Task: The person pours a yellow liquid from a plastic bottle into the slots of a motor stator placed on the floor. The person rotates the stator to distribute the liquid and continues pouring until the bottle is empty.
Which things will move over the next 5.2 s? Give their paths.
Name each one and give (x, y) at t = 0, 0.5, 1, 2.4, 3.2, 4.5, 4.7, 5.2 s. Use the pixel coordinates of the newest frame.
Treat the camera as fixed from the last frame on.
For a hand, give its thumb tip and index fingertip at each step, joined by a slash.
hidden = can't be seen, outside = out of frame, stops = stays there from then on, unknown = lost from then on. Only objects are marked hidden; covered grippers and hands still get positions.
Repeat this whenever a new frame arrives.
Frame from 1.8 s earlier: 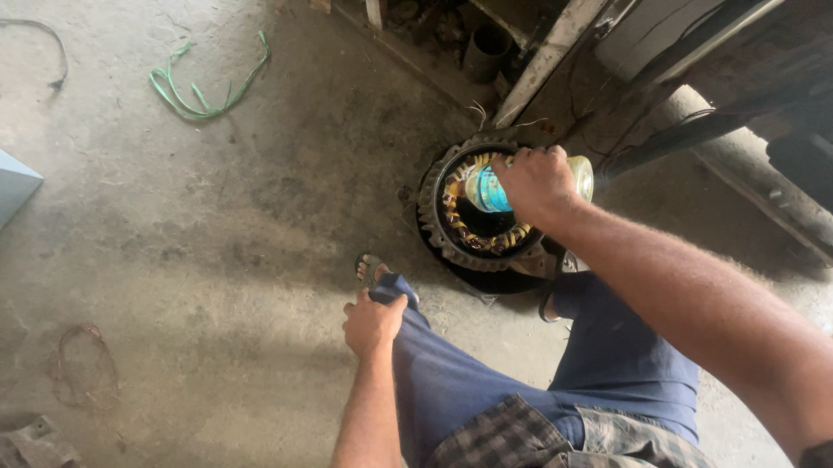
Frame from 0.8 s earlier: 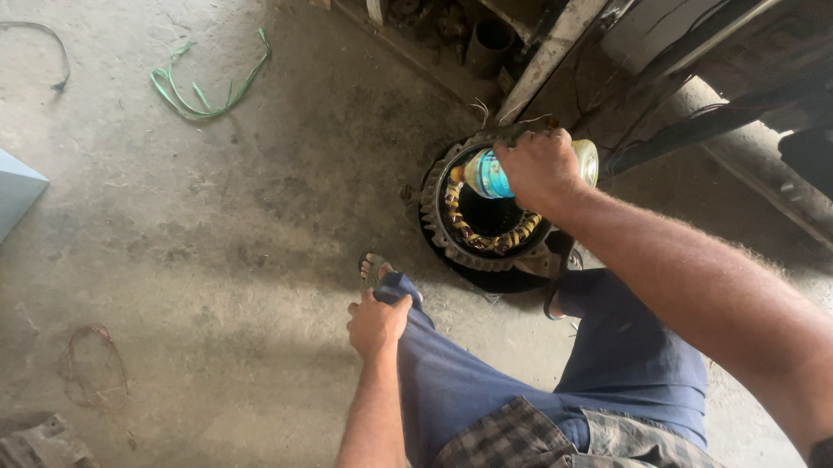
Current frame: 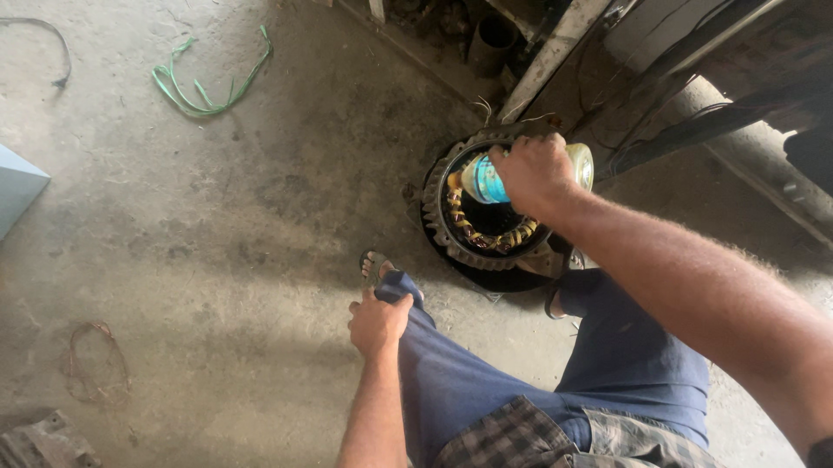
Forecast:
plastic bottle with blue label and orange cap: (523, 173) (524, 174) (543, 146) (538, 150) (565, 130) (554, 149) (549, 153) (553, 147)
right hand: (526, 188)/(501, 151) (525, 192)/(500, 153) (541, 176)/(519, 121) (531, 178)/(520, 130) (558, 157)/(550, 113) (542, 181)/(539, 132) (542, 182)/(535, 134) (545, 172)/(539, 130)

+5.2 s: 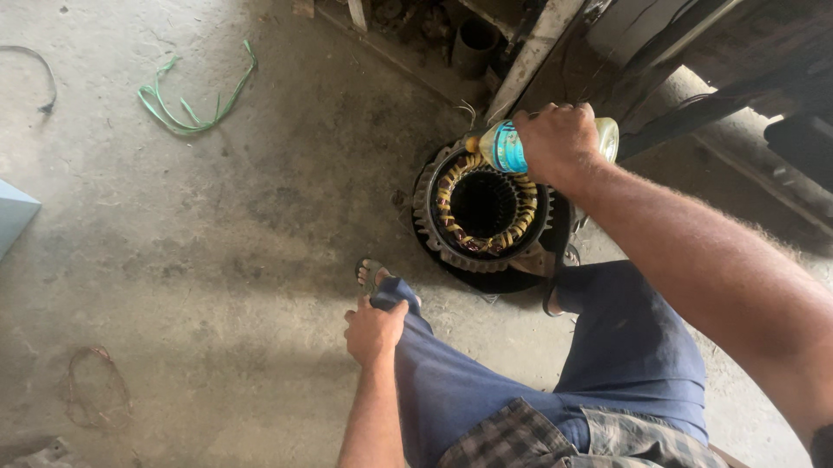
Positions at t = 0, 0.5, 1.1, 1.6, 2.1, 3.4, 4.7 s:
plastic bottle with blue label and orange cap: (544, 144) (519, 171) (540, 212) (498, 235) (465, 195) (441, 245) (483, 199)
left hand: (406, 304)/(363, 296) (408, 298)/(368, 291) (398, 292)/(365, 277) (399, 293)/(407, 257) (430, 218)/(456, 221) (443, 78)/(460, 92) (447, 77)/(465, 96)
right hand: (538, 170)/(529, 127) (519, 211)/(539, 140) (537, 230)/(541, 200) (483, 241)/(509, 232) (487, 261)/(528, 246) (443, 231)/(472, 256) (464, 182)/(500, 194)

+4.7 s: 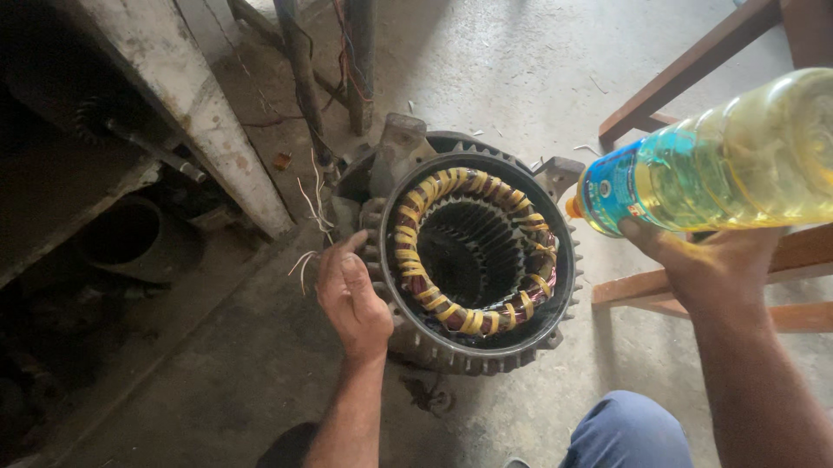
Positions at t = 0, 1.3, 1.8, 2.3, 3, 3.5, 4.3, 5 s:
plastic bottle with blue label and orange cap: (709, 169) (580, 75) (543, 121) (577, 215) (687, 290) (749, 227) (700, 126) (561, 89)
left hand: (346, 256)/(365, 234) (335, 260)/(360, 236) (325, 265)/(347, 232) (324, 267)/(348, 235) (330, 268)/(353, 237) (330, 268)/(354, 236) (327, 263)/(350, 233) (325, 262)/(345, 233)
right hand: (621, 217)/(679, 144) (504, 146)/(540, 80) (460, 221)/(495, 125) (493, 313)/(526, 205) (614, 363)/(690, 236) (697, 296)/(771, 205) (621, 193)/(655, 128) (506, 155)/(527, 103)

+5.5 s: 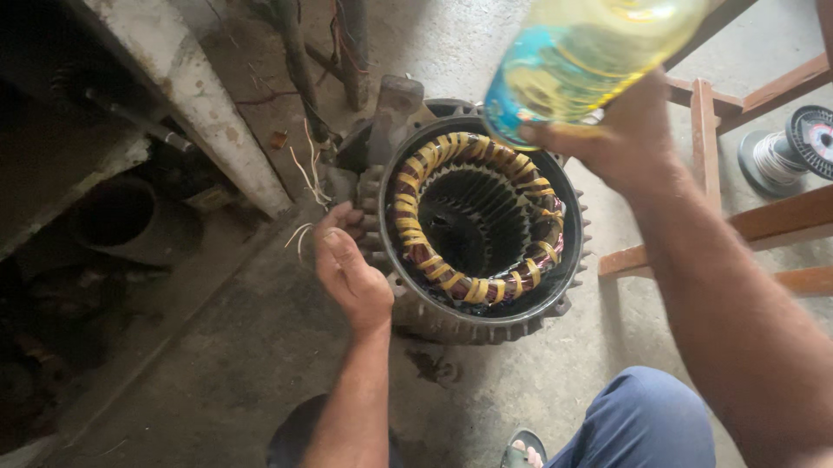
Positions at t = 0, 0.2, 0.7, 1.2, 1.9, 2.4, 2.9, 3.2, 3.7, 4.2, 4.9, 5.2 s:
plastic bottle with blue label and orange cap: (586, 58) (546, 68) (554, 74) (536, 91) (620, 198) (690, 210) (682, 182) (688, 151) (704, 131) (703, 158) (632, 283) (616, 332)
right hand: (522, 129)/(542, 70) (496, 137)/(510, 80) (494, 139)/(527, 61) (478, 168)/(501, 88) (564, 276)/(590, 183) (652, 277)/(688, 196) (649, 247)/(701, 159) (645, 213)/(700, 124) (631, 199)/(674, 127) (699, 158)/(689, 140) (646, 258)/(615, 266) (618, 313)/(594, 319)

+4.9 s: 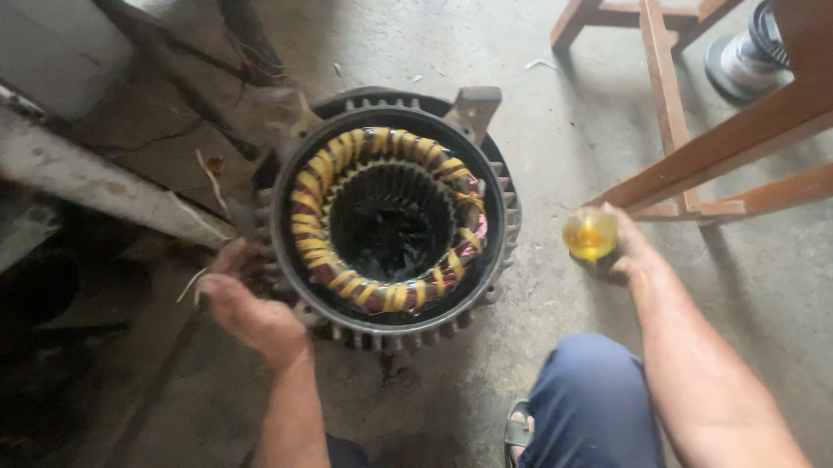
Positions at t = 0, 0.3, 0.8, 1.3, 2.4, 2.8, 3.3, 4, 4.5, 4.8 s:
plastic bottle with blue label and orange cap: (591, 235) (587, 289) (582, 308) stops
motor stator in finned metal housing: (388, 224) (382, 224) (377, 223) (389, 227) (399, 228) (393, 257) (383, 231) (378, 197) (367, 127) (361, 91)
left hand: (213, 285)/(247, 246) (205, 284)/(246, 245) (205, 283)/(248, 251) (233, 286)/(226, 283) (255, 283)/(255, 276) (252, 307)/(267, 312) (234, 272)/(260, 289) (219, 200)/(238, 219) (207, 89)/(220, 117) (218, 57)/(219, 90)
right hand: (606, 202)/(579, 218) (595, 263)/(572, 275) (602, 290)/(585, 303) (606, 254)/(589, 241) (507, 259)/(492, 258) (501, 286)/(495, 273) (500, 238)/(485, 234) (494, 141)/(478, 158) (480, 37)/(474, 68) (466, 12)/(466, 43)

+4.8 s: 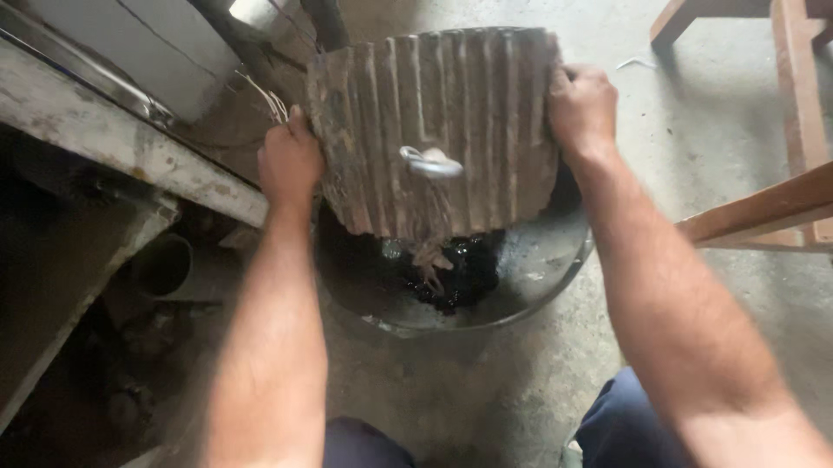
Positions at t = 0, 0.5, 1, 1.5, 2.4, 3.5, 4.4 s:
motor stator in finned metal housing: (432, 135) (428, 124) (454, 254) (448, 363) (454, 369) outside outside
left hand: (298, 115)/(298, 140) (297, 106)/(297, 131) (322, 268)/(327, 274) (311, 385)/(309, 372) (307, 387)/(317, 402) outside (314, 411)/(313, 384)
right hand: (551, 62)/(550, 90) (531, 51)/(544, 93) (576, 233)/(580, 254) (579, 383)/(573, 365) (586, 397)/(577, 381) (552, 458)/outside (546, 402)/(557, 406)

